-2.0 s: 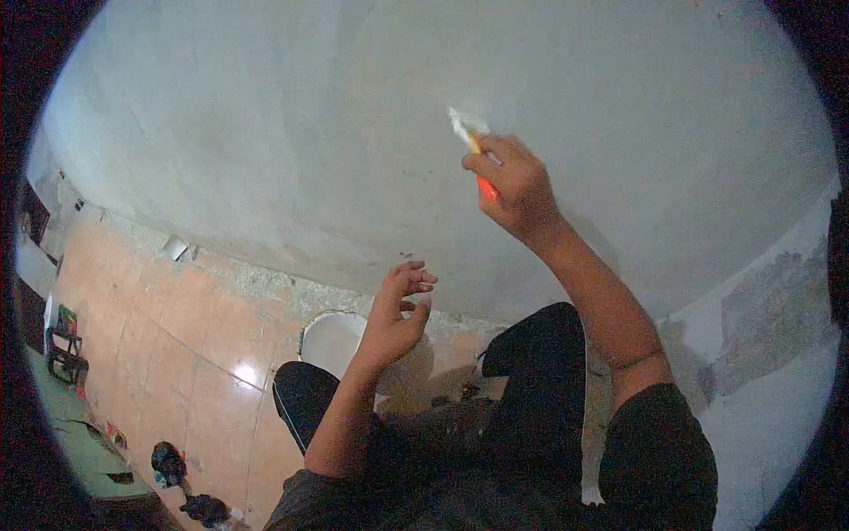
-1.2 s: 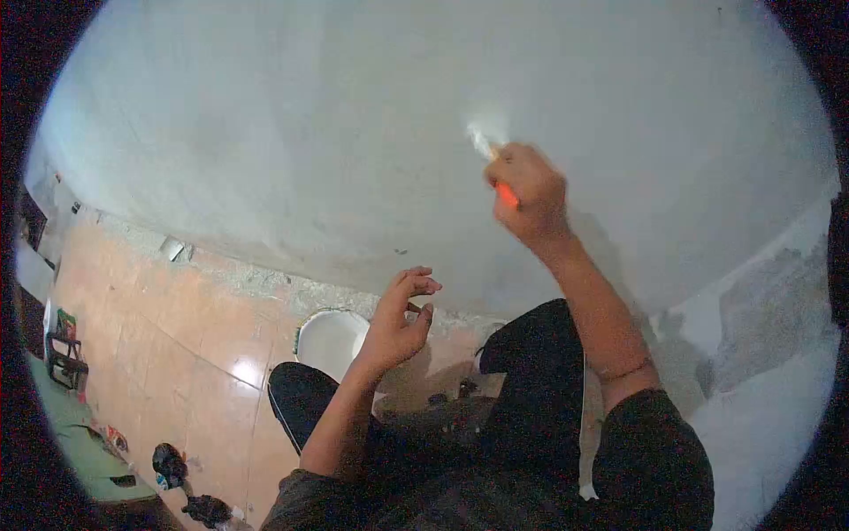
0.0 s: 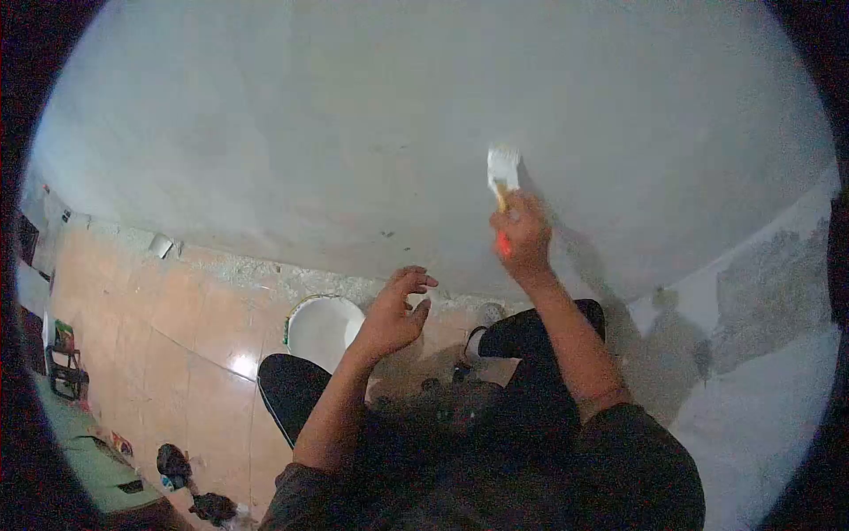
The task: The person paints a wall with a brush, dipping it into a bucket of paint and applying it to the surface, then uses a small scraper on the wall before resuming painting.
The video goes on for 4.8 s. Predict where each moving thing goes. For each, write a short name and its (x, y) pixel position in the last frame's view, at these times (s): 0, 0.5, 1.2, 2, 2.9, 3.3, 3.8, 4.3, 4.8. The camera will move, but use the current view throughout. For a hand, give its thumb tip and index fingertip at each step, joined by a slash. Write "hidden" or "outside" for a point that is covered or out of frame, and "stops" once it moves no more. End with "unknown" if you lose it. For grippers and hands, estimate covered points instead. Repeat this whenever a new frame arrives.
paintbrush with yellow and orange handle: (501, 194) (468, 267) (526, 201) (558, 133) (572, 82) (475, 224) (548, 82) (463, 245) (507, 125)
left hand: (426, 303)/(432, 282) (436, 304)/(444, 283) (470, 306)/(481, 286) (476, 328)/(491, 310) (465, 322)/(478, 302) (458, 320)/(470, 299) (449, 313)/(460, 291) (443, 312)/(454, 289) (442, 304)/(451, 281)
right hand: (498, 228)/(498, 219) (472, 279)/(472, 277) (518, 235)/(519, 227) (549, 165)/(550, 160) (562, 118)/(567, 117) (466, 251)/(467, 248) (534, 121)/(538, 114) (460, 263)/(463, 260) (494, 163)/(498, 155)

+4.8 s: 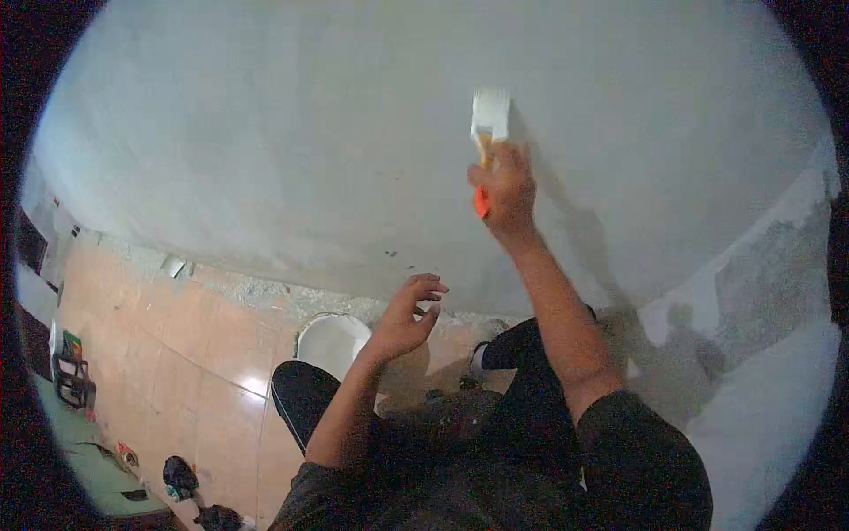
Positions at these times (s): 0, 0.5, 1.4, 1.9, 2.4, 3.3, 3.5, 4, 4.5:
paintbrush with yellow and orange handle: (486, 145) (456, 269) (446, 271) (506, 162) (485, 261) (479, 269) (473, 272) (519, 138) (442, 313)
left hand: (437, 310)/(444, 288) (430, 306)/(435, 282) (425, 300)/(427, 274) (442, 308)/(450, 287) (452, 318)/(461, 299) (450, 316)/(457, 297) (449, 317)/(459, 294) (449, 319)/(457, 295) (403, 332)/(406, 307)
right hand: (476, 179)/(478, 171) (452, 284)/(452, 281) (442, 285)/(445, 284) (496, 194)/(498, 184) (485, 276)/(487, 275) (475, 283)/(476, 277) (478, 280)/(477, 276) (514, 166)/(513, 161) (447, 313)/(447, 311)

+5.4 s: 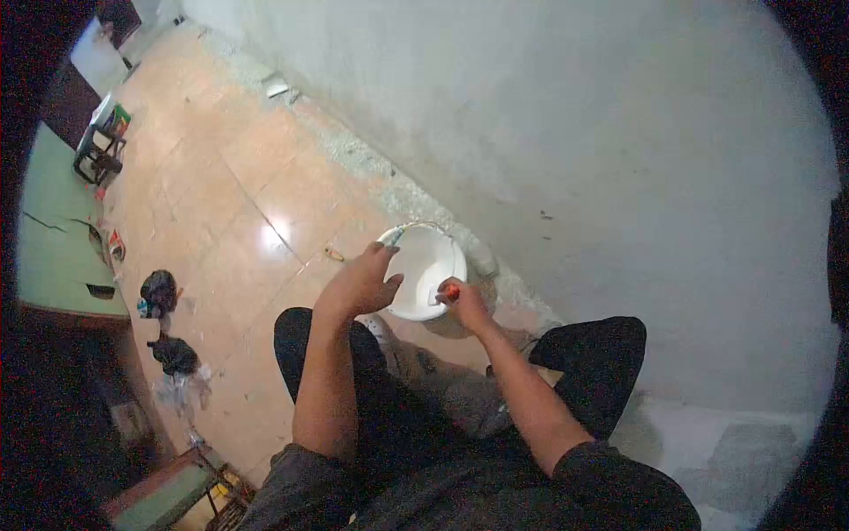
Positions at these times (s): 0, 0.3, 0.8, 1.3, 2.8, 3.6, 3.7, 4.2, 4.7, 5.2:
paintbrush with yellow and orange handle: (443, 295) (432, 283) (418, 271) (416, 266) (417, 284) (420, 293) (421, 294) (423, 299) (429, 293) (457, 303)
left hand: (397, 277)/(394, 251) (386, 264)/(381, 241) (397, 243)/(392, 225) (397, 238)/(392, 221) (427, 221)/(420, 210) (432, 217)/(423, 204) (429, 218)/(421, 204) (430, 218)/(424, 204) (434, 221)/(429, 207) (434, 225)/(431, 214)
right hand: (436, 297)/(443, 291) (422, 285)/(435, 283) (427, 267)/(424, 273) (419, 262)/(414, 267) (421, 286)/(422, 291) (420, 293)/(421, 289) (417, 292)/(418, 289) (429, 302)/(430, 299) (440, 295)/(438, 293) (467, 319)/(464, 317)

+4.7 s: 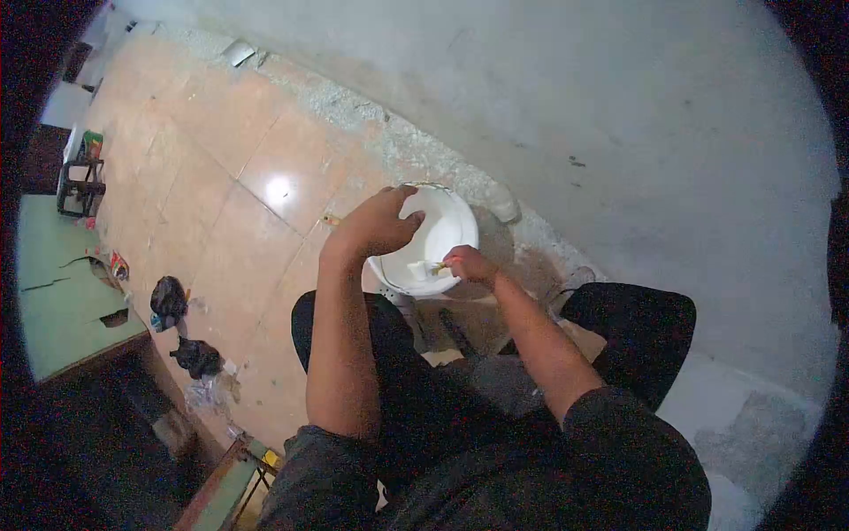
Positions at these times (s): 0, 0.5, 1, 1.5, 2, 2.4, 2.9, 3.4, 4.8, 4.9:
paintbrush with yellow and orange handle: (435, 268) (467, 279) (564, 256) (588, 281) (605, 295) (610, 300) (584, 285) (634, 262) (636, 227) (630, 255)
left hand: (420, 215)/(413, 190) (422, 214)/(419, 195) (457, 261)/(456, 262) (581, 344)/(575, 333) (584, 343)/(583, 334) (581, 350)/(582, 338) (535, 280)/(525, 264) (607, 297)/(598, 286) (639, 241)/(624, 258) (634, 273)/(620, 288)
right hand: (447, 271)/(445, 266) (479, 297)/(476, 294) (570, 300)/(562, 277) (563, 315)/(565, 294) (591, 331)/(587, 309) (598, 322)/(585, 307) (573, 305)/(573, 292) (611, 287)/(620, 270) (634, 265)/(613, 253) (627, 268)/(606, 260)

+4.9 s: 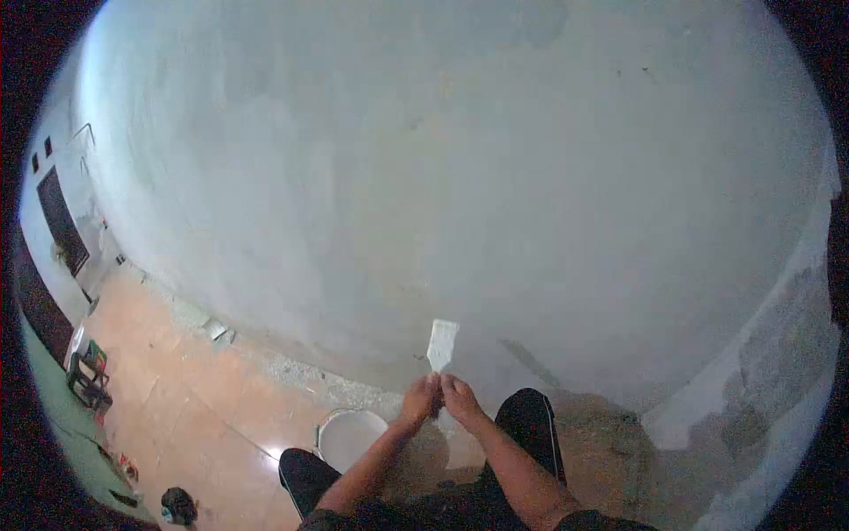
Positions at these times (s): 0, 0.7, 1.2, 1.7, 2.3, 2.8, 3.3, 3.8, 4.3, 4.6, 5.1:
paintbrush with yellow and orange handle: (436, 369) (412, 313) (433, 358) (405, 251) (427, 385) (415, 303) (433, 379) (416, 282) (423, 327) (427, 375) (429, 373)
left hand: (431, 374)/(440, 388) (410, 318)/(422, 330) (432, 357)/(439, 376) (406, 255)/(414, 279) (431, 387)/(429, 398) (412, 306)/(419, 325) (435, 375)/(439, 389) (415, 283)/(419, 304) (423, 326)/(431, 339) (427, 374)/(433, 386) (434, 379)/(432, 385)
right hand: (442, 377)/(439, 382) (469, 326)/(455, 338) (475, 332)/(459, 343) (475, 340)/(461, 352) (464, 339)/(453, 350) (476, 337)/(465, 353) (472, 338)/(462, 353) (466, 340)/(458, 355) (470, 344)/(464, 358) (461, 344)/(456, 358) (458, 347)/(455, 361)

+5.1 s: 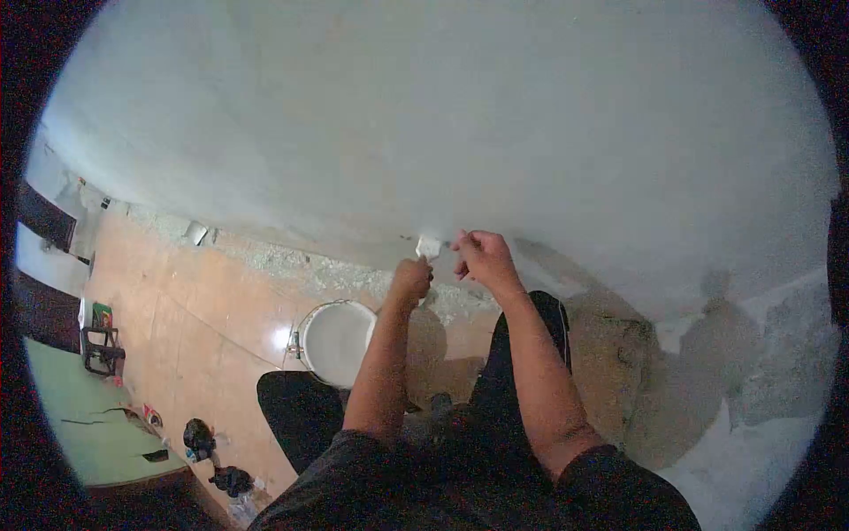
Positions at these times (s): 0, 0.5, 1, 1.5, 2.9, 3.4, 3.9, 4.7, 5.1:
paintbrush with yellow and orange handle: (423, 259) (396, 210) (428, 280) (425, 265) (424, 254) (430, 293) (406, 260) (434, 295) (418, 263)
left hand: (430, 267)/(428, 274) (390, 210)/(404, 230) (435, 290)/(429, 296) (431, 274)/(424, 275) (424, 251)/(430, 271) (440, 301)/(428, 304) (411, 259)/(416, 279) (438, 307)/(432, 308) (420, 259)/(423, 277)

